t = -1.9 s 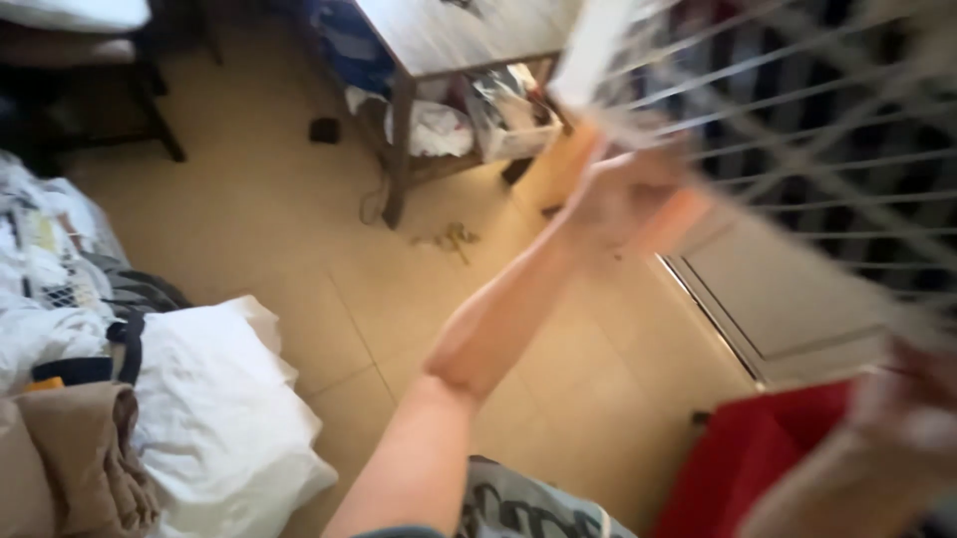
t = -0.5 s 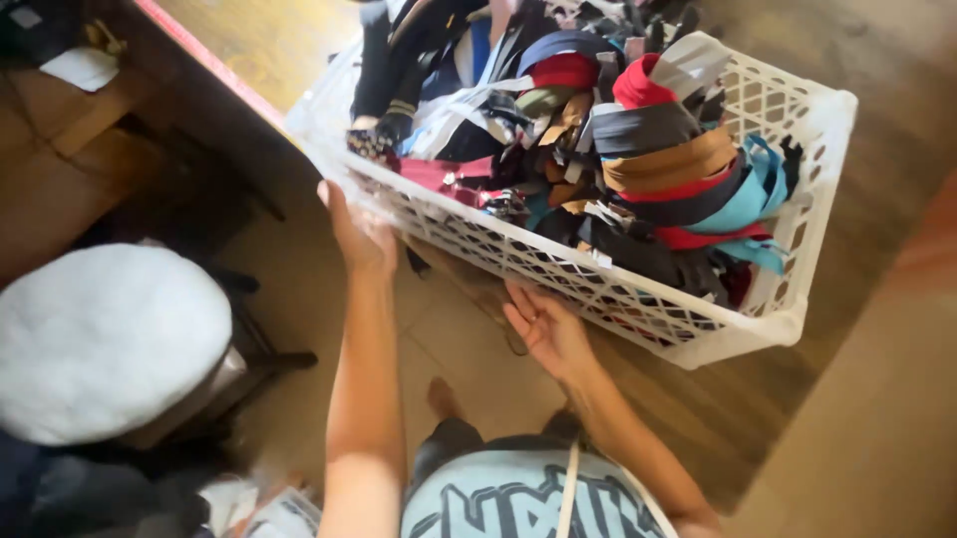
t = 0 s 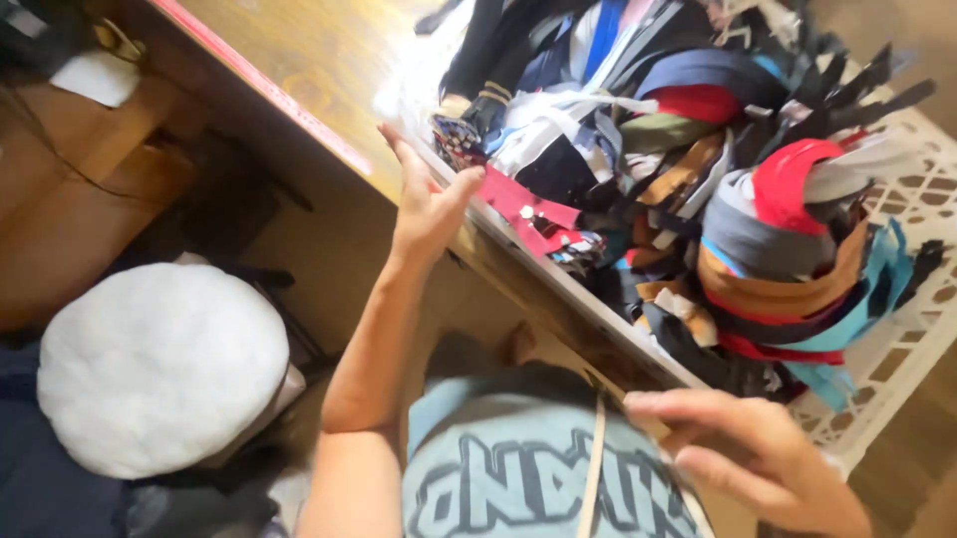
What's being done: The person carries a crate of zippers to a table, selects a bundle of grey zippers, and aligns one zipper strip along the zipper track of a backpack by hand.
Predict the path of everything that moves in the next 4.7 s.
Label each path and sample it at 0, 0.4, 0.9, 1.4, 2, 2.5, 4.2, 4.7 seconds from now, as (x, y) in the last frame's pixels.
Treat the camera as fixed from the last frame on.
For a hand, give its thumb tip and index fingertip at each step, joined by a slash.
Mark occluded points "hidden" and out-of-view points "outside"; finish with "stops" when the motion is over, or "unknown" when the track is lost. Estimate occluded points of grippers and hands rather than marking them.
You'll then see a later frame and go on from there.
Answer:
white plastic crate of zippers: (673, 194) (651, 150) (627, 133) stops
dark zipper bundle with cardboard band: (476, 67) (476, 67) (450, 76) (490, 106) (591, 59) (554, 85) (490, 26) (490, 26)
red, grey and brown zipper bundle: (781, 247) (781, 247) (781, 247) (781, 247) (781, 247) (781, 247) (761, 239) (744, 259)
left hand: (473, 170)/(376, 126) (444, 141)/(430, 131) (411, 112)/(405, 107) (434, 135)/(480, 163) (577, 82)/(557, 36) (469, 113)/(501, 54) unknown
right hand: (680, 461)/(642, 407) (564, 112)/(545, 101) (523, 49)/(533, 38) (540, 76)/(520, 51) (499, 73)/outside (571, 90)/(618, 46) (710, 242)/(796, 208) (667, 288)/(713, 244)

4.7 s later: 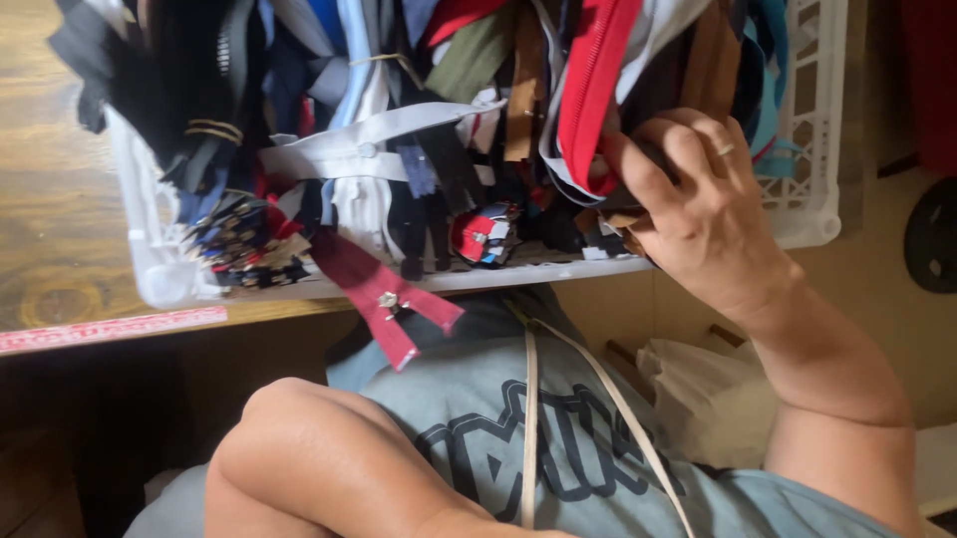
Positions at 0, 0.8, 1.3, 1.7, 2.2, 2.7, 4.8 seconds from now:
red, grey and brown zipper bundle: (636, 97) (883, 50) (849, 55) (838, 72) (811, 95) (780, 125) (795, 107)
blue, white and olive zipper bundle: (456, 30) (456, 30) (456, 30) (456, 30) (456, 30) (456, 30) outside
right hand: (597, 192)/(616, 132) (873, 138)/(919, 32) outside (869, 15)/outside (806, 29)/outside (710, 35)/outside unknown

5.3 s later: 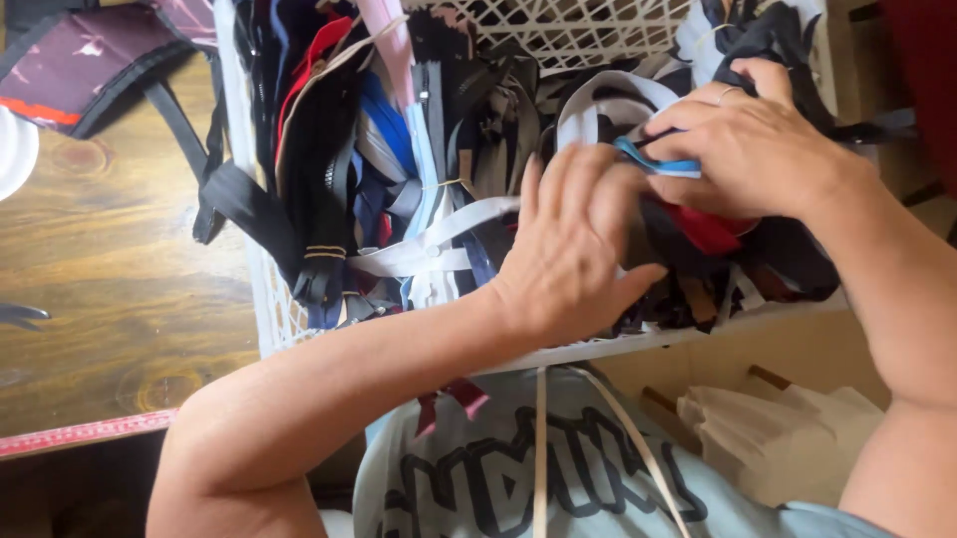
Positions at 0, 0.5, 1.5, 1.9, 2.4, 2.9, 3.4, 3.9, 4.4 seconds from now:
blue, white and olive zipper bundle: (680, 172) (703, 134) stops
black and pale zipper bundle with rubber band: (441, 182) (441, 182) (436, 197) (434, 201) (417, 203) (418, 205) (410, 202) (362, 204) (369, 225)
bundle of grey zippers: (501, 112) (501, 112) (501, 112) (501, 112) (501, 112) (501, 112) (501, 112) (481, 103) (525, 84)
left hand: (670, 290)/(642, 188) (623, 317)/(623, 221) (449, 313)/(443, 311) (458, 302)/(457, 286) (463, 289)/(420, 224) (463, 292)/(421, 230) (519, 203)/(484, 178) (459, 265)/(445, 189) (493, 161)/(447, 53)
right hand: (651, 186)/(649, 162) (571, 198)/(573, 189) (515, 226)/(478, 183) (517, 254)/(450, 194) (520, 259)/(447, 199) (522, 255)/(448, 199) (529, 265)/(507, 238) (474, 135)/(509, 90) (578, 75)/(559, 41)

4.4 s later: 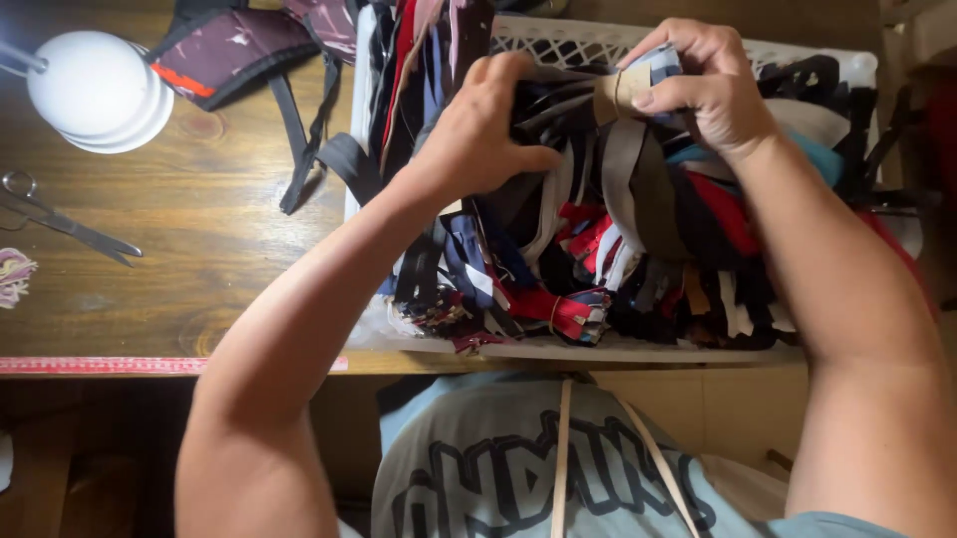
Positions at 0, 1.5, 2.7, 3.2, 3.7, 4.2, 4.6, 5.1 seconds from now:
bundle of grey zippers: (598, 102) (599, 66) (610, 45) outside outside (565, 4) outside outside
left hand: (557, 165)/(535, 69) (546, 85)/(547, 85) (556, 86)/(544, 101) (540, 46)/(538, 21) (515, 17)/(533, 18) (549, 75)/(535, 40) (537, 95)/(522, 31) (565, 150)/(523, 17)
right hand: (644, 100)/(631, 71) (705, 3)/outside outside outside outside outside outside outside

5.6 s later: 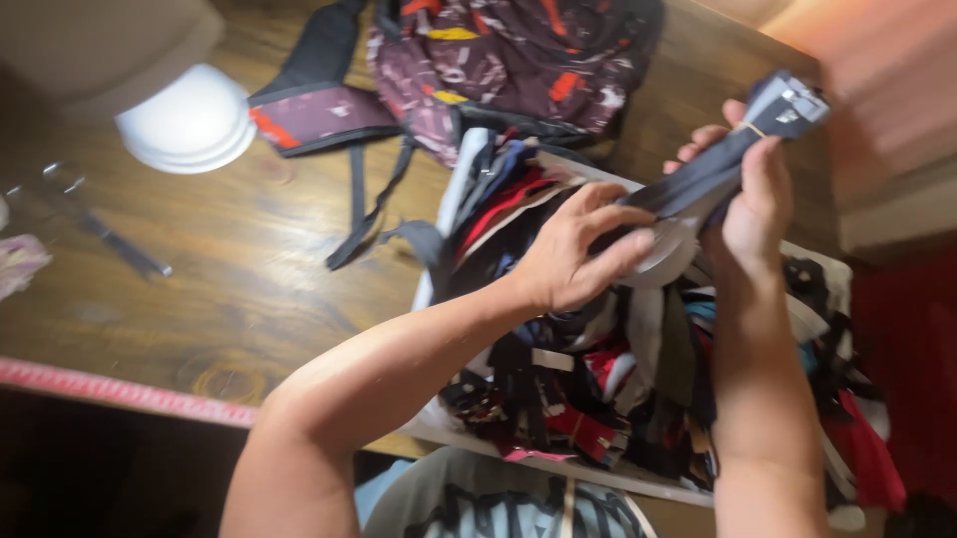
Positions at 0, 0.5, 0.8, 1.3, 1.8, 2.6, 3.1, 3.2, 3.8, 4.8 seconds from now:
bundle of grey zippers: (703, 179) (663, 193) (649, 189) (649, 173) (665, 181) (649, 170) (677, 173) (680, 172) (658, 171) (665, 166)
left hand: (641, 241)/(646, 218) (623, 195)/(622, 147) (597, 169)/(595, 185) (579, 153)/(590, 171) (600, 176)/(601, 164) (593, 215)/(584, 174) (604, 201)/(601, 214) (602, 191)/(596, 208) (603, 172)/(594, 183) (619, 226)/(611, 187)
right hand: (771, 144)/(728, 108) (701, 146)/(710, 110) (679, 162)/(695, 116) (682, 159)/(673, 115) (702, 141)/(709, 138) (643, 195)/(669, 140) (689, 187)/(695, 111) (687, 187)/(692, 114) (644, 213)/(664, 139) (663, 188)/(691, 117)

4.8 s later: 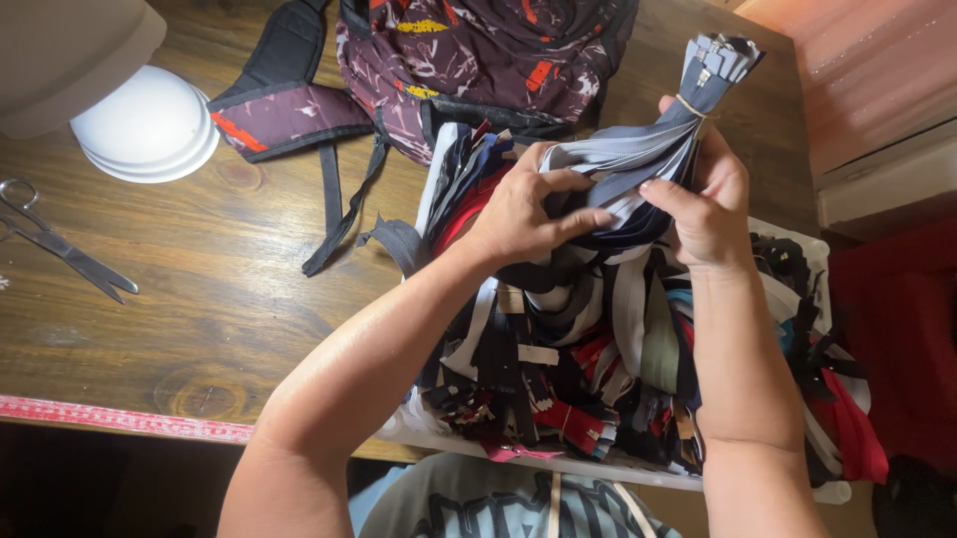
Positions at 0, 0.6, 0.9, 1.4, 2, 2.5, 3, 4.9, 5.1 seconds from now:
bundle of grey zippers: (646, 157) (639, 145) (640, 151) (644, 159) (660, 190) (650, 193) (635, 199) (599, 327) (606, 324)
single grey zipper strip: hidden hidden hidden hidden (601, 230) (445, 153) (457, 138) hidden (451, 46)
left hand: (602, 220)/(592, 180) (600, 191)/(591, 185) (603, 202)/(599, 194) (620, 191)/(606, 142) (615, 264)/(615, 240) (359, 79)/(363, 83) (399, 82)/(384, 90) unknown
right hand: (644, 179)/(670, 105) (658, 160)/(690, 90) (675, 143)/(687, 93) (635, 163)/(660, 108) (698, 123)/(708, 104) (693, 140)/(686, 121) (661, 128)/(656, 124) (617, 379)/(577, 350) (648, 436)/(647, 398)

